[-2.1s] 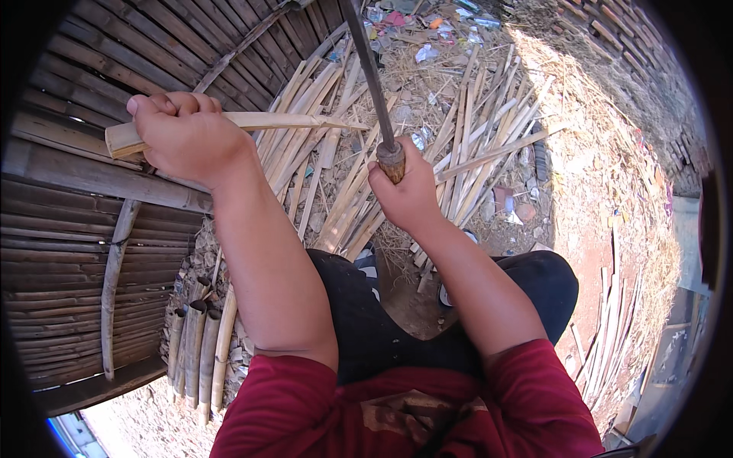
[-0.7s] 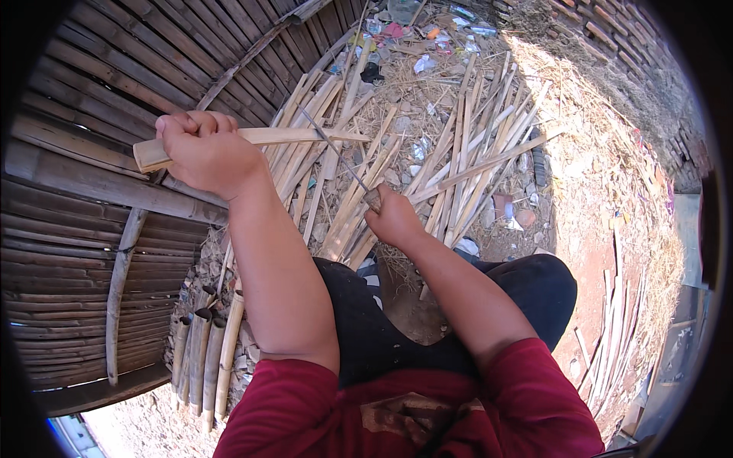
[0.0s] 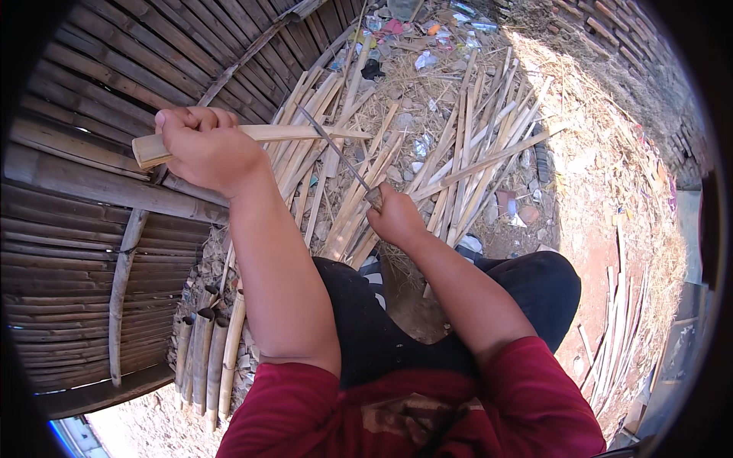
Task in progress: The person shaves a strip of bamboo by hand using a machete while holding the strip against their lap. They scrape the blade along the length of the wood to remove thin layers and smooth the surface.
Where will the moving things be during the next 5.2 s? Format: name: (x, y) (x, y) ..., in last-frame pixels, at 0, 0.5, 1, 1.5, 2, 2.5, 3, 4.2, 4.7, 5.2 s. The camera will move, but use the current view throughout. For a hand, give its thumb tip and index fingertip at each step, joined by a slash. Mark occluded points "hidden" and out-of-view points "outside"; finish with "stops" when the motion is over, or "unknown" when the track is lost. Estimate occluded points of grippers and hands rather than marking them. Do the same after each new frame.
machete with wooden handle: (346, 161) (370, 90) (351, 159) (362, 99) (351, 148) (346, 162) (348, 154) (344, 101) (349, 156) (347, 160)
left hand: (154, 117)/(186, 125) (148, 127)/(177, 135) (137, 129)/(174, 122) (103, 177)/(153, 136) (106, 175)/(155, 139) (103, 187)/(161, 135) (103, 188)/(160, 134) (106, 173)/(160, 131) (112, 170)/(164, 133) (113, 169)/(165, 133)
right hand: (371, 208)/(379, 196) (371, 173)/(379, 154) (377, 207)/(381, 196) (372, 178)/(378, 158) (377, 195)/(381, 183) (375, 209)/(381, 193) (371, 196)/(383, 186) (363, 173)/(371, 166) (369, 203)/(374, 198) (369, 201)/(379, 184)

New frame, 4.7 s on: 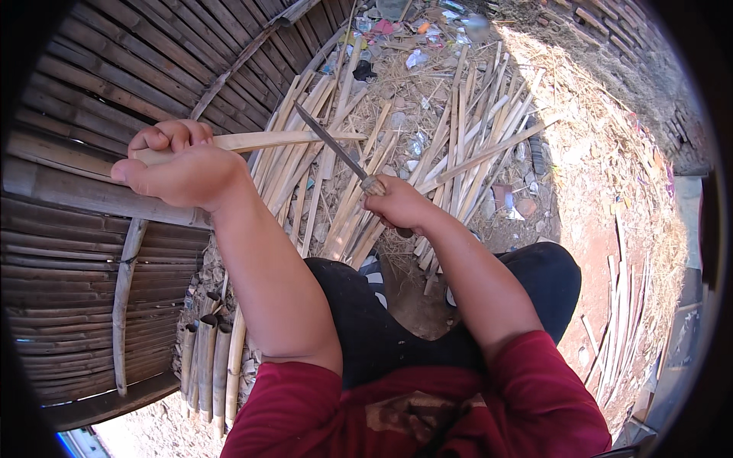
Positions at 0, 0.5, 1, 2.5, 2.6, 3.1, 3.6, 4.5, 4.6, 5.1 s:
machete with wooden handle: (345, 157) (343, 161) (348, 149) (344, 159) (353, 155) (340, 152) (363, 122) (356, 92) (356, 85) (352, 157)
left hand: (112, 177)/(161, 139) (112, 176)/(162, 139) (111, 182)/(165, 139) (115, 178)/(170, 138) (117, 171)/(176, 130) (116, 173)/(172, 131) (118, 170)/(172, 134) (115, 173)/(168, 137) (115, 175)/(167, 138) (119, 171)/(172, 135)
right hand: (367, 202)/(371, 197) (366, 200)/(375, 183) (367, 197)/(370, 193) (374, 208)/(378, 196) (374, 207)/(374, 203) (370, 202)/(377, 184) (371, 181)/(374, 177) (366, 169)/(371, 159) (363, 169)/(369, 158) (369, 208)/(371, 206)

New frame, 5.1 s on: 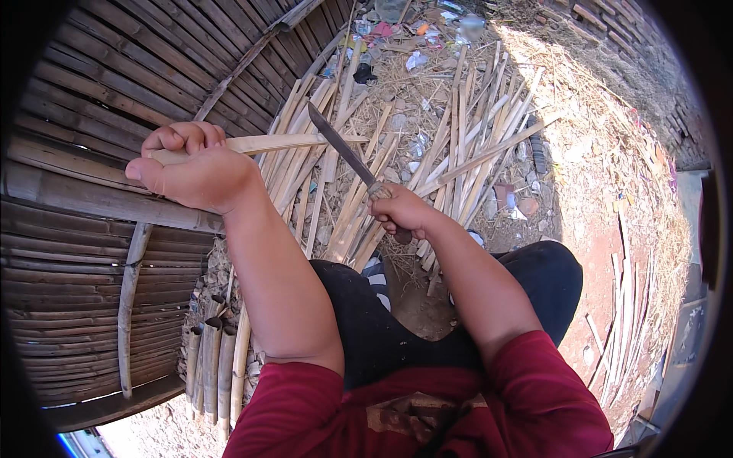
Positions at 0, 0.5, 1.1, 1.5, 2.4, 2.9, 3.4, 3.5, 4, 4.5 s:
machete with wooden handle: (353, 159) (348, 168) (360, 97) (369, 180) (478, 38) (555, 63) (598, 89) (604, 92) (588, 70) (375, 95)
long pale bamboo strip: (275, 141) (279, 145) (273, 143) (269, 146) (340, 103) (443, 89) (473, 82) (488, 86) (485, 103) (402, 46)
left hand: (123, 175)/(174, 140) (120, 177)/(170, 142) (119, 182)/(167, 146) (113, 189)/(157, 150) (63, 333)/(80, 313) (53, 296)/(72, 286) (130, 178)/(141, 155) (164, 154)/(145, 164) (344, 168)/(330, 144) (329, 165)/(314, 168)
right hand: (370, 209)/(372, 207) (370, 208)/(378, 191) (368, 176)/(371, 162) (379, 220)/(386, 211) (433, 92)/(443, 98) (499, 84)/(501, 93) (545, 91)/(547, 97) (550, 93)/(554, 100) (530, 93)/(532, 99) (464, 151)/(472, 132)

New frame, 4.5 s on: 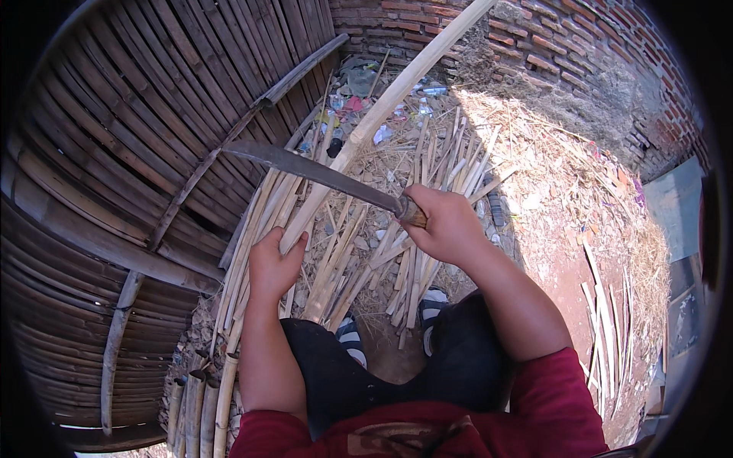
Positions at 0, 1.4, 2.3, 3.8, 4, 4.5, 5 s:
machete with wooden handle: (338, 181) (339, 226) (353, 227) (439, 148) (444, 143) (485, 135) (477, 134)
long pale bamboo strip: (361, 135) (365, 171) (394, 175) (407, 190) (409, 186) (419, 174) (412, 186)
left hand: (303, 237)/(291, 238) (337, 253)/(321, 242) (337, 258)/(319, 246) (343, 251)/(338, 250) (346, 250)/(340, 248) (330, 281)/(315, 255) (334, 259)/(339, 262)
right hand: (408, 220)/(413, 205) (409, 224)/(407, 215) (423, 220)/(421, 211) (411, 204)/(422, 204) (408, 200)/(420, 201) (434, 166)/(447, 167) (444, 166)/(451, 167)

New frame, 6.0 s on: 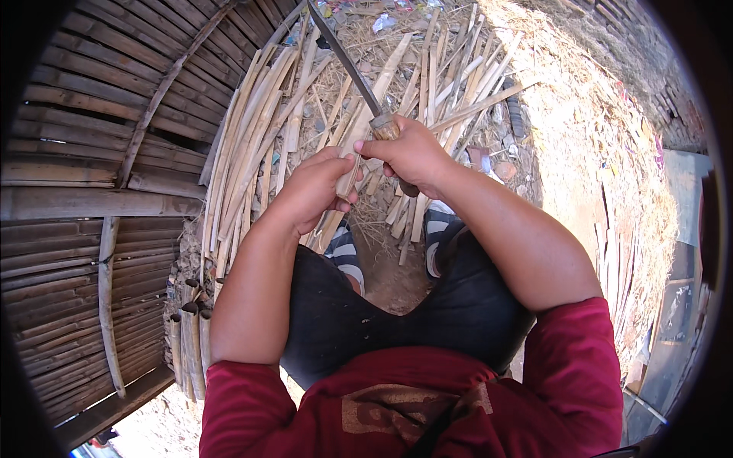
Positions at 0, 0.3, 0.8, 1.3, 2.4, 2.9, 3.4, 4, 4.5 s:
machete with wooden handle: (359, 80) (373, 71) (379, 71) (380, 66) (332, 92) (369, 101) (351, 104) (358, 66) (355, 68)
long pale bamboo strip: (372, 103) (366, 113) (364, 111) (369, 92) (331, 62) (245, 52) (253, 49) (349, 10) (347, 13)
left hand: (351, 156)/(360, 160) (347, 151)/(356, 154) (344, 145)/(357, 149) (354, 152)/(365, 146) (275, 132)/(299, 124) (197, 136)/(233, 108) (197, 138)/(230, 122) (243, 154)/(280, 131) (276, 128)/(301, 144)
right hand: (354, 145)/(371, 136) (359, 139)/(373, 129) (363, 139)/(378, 128) (368, 140)/(377, 127) (405, 137)/(419, 120) (448, 128)/(455, 101) (423, 135)/(433, 107) (424, 100)/(438, 82) (424, 103)/(439, 86)

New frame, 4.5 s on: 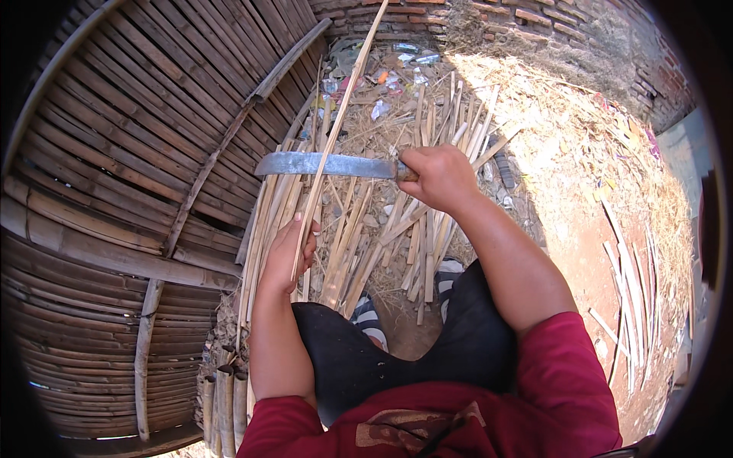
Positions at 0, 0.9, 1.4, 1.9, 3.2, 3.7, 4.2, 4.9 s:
machete with wooden handle: (349, 166) (378, 138) (375, 134) (378, 151) (337, 190) (340, 189) (338, 188) (319, 223)
long pale bamboo strip: (338, 124) (379, 140) (378, 132) (386, 145) (344, 152) (356, 161) (352, 162) (359, 157)
left hand: (299, 215)/(318, 227) (294, 255)/(299, 272) (298, 250)/(299, 252) (298, 256)/(292, 266) (268, 298)/(268, 309) (276, 301)/(271, 308) stops
right hand: (403, 184)/(411, 168) (424, 167)/(437, 155) (416, 170)/(431, 160) (424, 179)/(432, 165) (400, 204)/(395, 192) (403, 206)/(395, 195) (402, 205)/(394, 194) (387, 224)/(380, 213)

